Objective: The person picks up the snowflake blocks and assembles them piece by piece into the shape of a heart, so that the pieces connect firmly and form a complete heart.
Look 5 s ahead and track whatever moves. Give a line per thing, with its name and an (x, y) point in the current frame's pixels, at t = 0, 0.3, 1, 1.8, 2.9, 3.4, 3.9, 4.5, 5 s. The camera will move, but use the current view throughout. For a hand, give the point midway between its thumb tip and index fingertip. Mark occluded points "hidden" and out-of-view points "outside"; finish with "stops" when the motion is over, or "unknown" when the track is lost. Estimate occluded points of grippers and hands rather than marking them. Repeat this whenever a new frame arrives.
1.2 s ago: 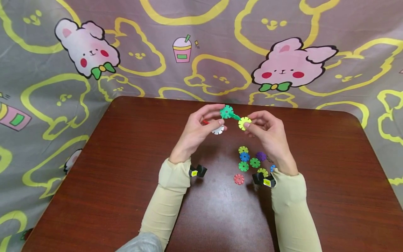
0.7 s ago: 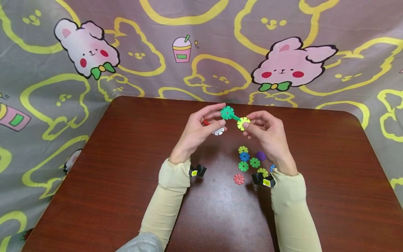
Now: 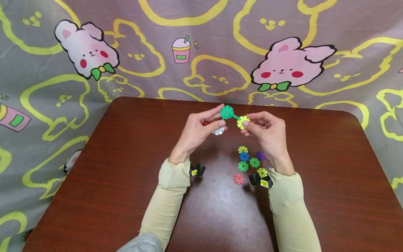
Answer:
green, white and red snowflake block chain: (225, 116) (225, 117) (224, 115) (226, 116) (222, 115) (219, 115) stops
yellow snowflake block: (243, 122) (243, 124) (241, 121) (242, 122) (240, 120) (237, 115) stops
right hand: (245, 120) (244, 120) (242, 118) (244, 119) (258, 112) (250, 134) (261, 135) (260, 131) (263, 134)

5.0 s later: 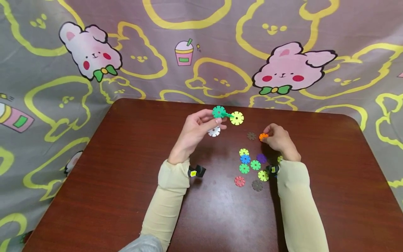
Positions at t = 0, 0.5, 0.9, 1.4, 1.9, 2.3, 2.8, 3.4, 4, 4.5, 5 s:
green, white and red snowflake block chain: (219, 116) (216, 114) (214, 112) (216, 114) (215, 121) (214, 127) (213, 137) (213, 141) (218, 139) (220, 140) (216, 136)
yellow snowflake block: (237, 118) (234, 116) (232, 112) (234, 113) (232, 114) (229, 117) (226, 121) (225, 125) (230, 122) (230, 122) (226, 119)
orange snowflake block: (264, 137) (253, 125) (241, 122) (241, 121) (240, 121) (237, 122) (237, 125) (233, 127) (239, 124) (241, 123) (235, 120)
left hand: (221, 119) (220, 115) (218, 113) (220, 115) (221, 113) (220, 115) (222, 122) (221, 125) (225, 125) (227, 127) (223, 122)
right hand: (264, 137) (253, 125) (241, 123) (241, 122) (238, 122) (236, 122) (235, 125) (233, 129) (237, 125) (242, 124) (257, 124)

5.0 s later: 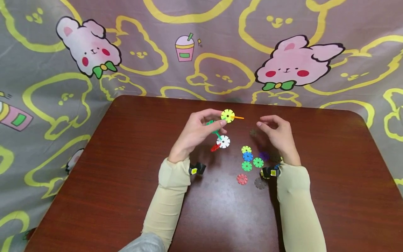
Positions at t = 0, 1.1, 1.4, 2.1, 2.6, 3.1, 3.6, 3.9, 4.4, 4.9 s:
green, white and red snowflake block chain: (218, 134) (215, 134) (214, 132) (210, 128) (212, 130) (212, 131) (212, 132) (213, 133) stops
yellow snowflake block: (228, 116) (227, 116) (225, 113) (222, 110) (225, 112) stops
orange snowflake block: (238, 118) (238, 118) (235, 116) (232, 113) (234, 114) (236, 116) stops
brown snowflake block: (254, 132) (255, 136) (253, 136) (252, 121) (246, 119) stops
left hand: (225, 120) (225, 118) (224, 113) (220, 107) (221, 109) (223, 110) (224, 110) (224, 111) stops
right hand: (259, 121) (256, 136) (256, 135) (254, 118) (249, 117) (246, 117) stops

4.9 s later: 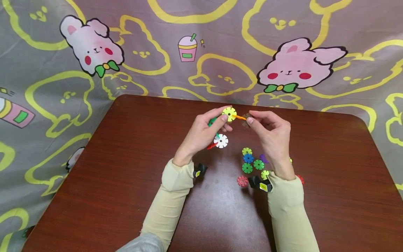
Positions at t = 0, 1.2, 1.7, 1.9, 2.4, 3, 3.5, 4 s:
yellow-green snowflake block: (288, 161) (288, 161) (288, 161) (288, 161) (287, 159) (289, 155) (291, 135) (278, 120)
right hand: (249, 116) (292, 122) (291, 156) (289, 159) (287, 161) (290, 157) (294, 135) (282, 121)

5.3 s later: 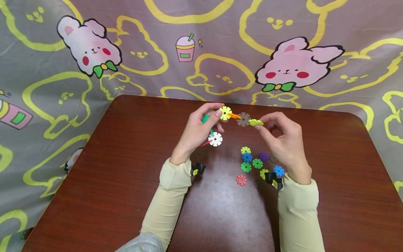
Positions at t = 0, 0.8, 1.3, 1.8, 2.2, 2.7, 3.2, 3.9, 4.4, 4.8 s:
yellow snowflake block: (225, 113) (223, 112) (221, 111) (218, 112) (217, 113) (215, 113) (214, 114) (213, 111) stops
orange snowflake block: (235, 116) (232, 115) (231, 114) (226, 115) (227, 117) (225, 117) (223, 117) (223, 114) stops
brown snowflake block: (244, 119) (240, 118) (240, 117) (235, 119) (236, 120) (233, 120) (231, 121) (231, 118) stops
yellow-green snowflake block: (256, 122) (251, 122) (250, 122) (246, 123) (247, 123) (244, 123) (242, 124) (242, 122) (244, 121) (240, 122)
left hand: (223, 109) (222, 107) (222, 107) (219, 107) (220, 109) (218, 108) (217, 108) (216, 106) stops
right hand: (259, 126) (253, 123) (251, 124) (245, 125) (247, 123) (244, 123) (242, 125) (241, 122) (241, 120) (238, 122)

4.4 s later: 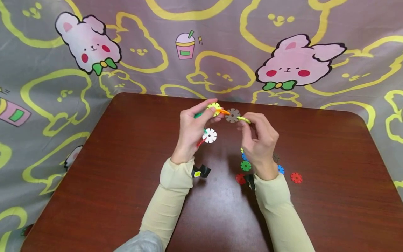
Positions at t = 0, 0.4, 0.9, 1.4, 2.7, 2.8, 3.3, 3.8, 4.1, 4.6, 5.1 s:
green, white and red snowflake block chain: (206, 131) (204, 130) (200, 130) (201, 132) (210, 144) (209, 145) (206, 147) (206, 148) (207, 149) (209, 147) (206, 143)
yellow snowflake block: (214, 109) (212, 109) (209, 106) (211, 107) (213, 122) (211, 122) (209, 125) (209, 125) (210, 127) (213, 123) (207, 119)
orange snowflake block: (224, 112) (222, 112) (219, 109) (221, 110) (225, 121) (224, 121) (222, 124) (222, 125) (223, 125) (224, 123) (217, 117)
brown snowflake block: (233, 115) (230, 116) (229, 112) (231, 113) (235, 121) (234, 121) (232, 124) (232, 125) (233, 125) (233, 123) (226, 117)
yellow-green snowflake block: (244, 120) (240, 120) (243, 119) (246, 118) (246, 122) (244, 122) (242, 125) (241, 125) (241, 127) (242, 123) (236, 116)
left hand: (217, 103) (215, 103) (211, 101) (213, 101) (226, 122) (226, 123) (226, 125) (227, 125) (228, 126) (226, 122) (219, 117)
right hand: (241, 118) (239, 120) (241, 119) (241, 117) (245, 122) (244, 123) (241, 127) (241, 126) (241, 127) (242, 122) (246, 137)

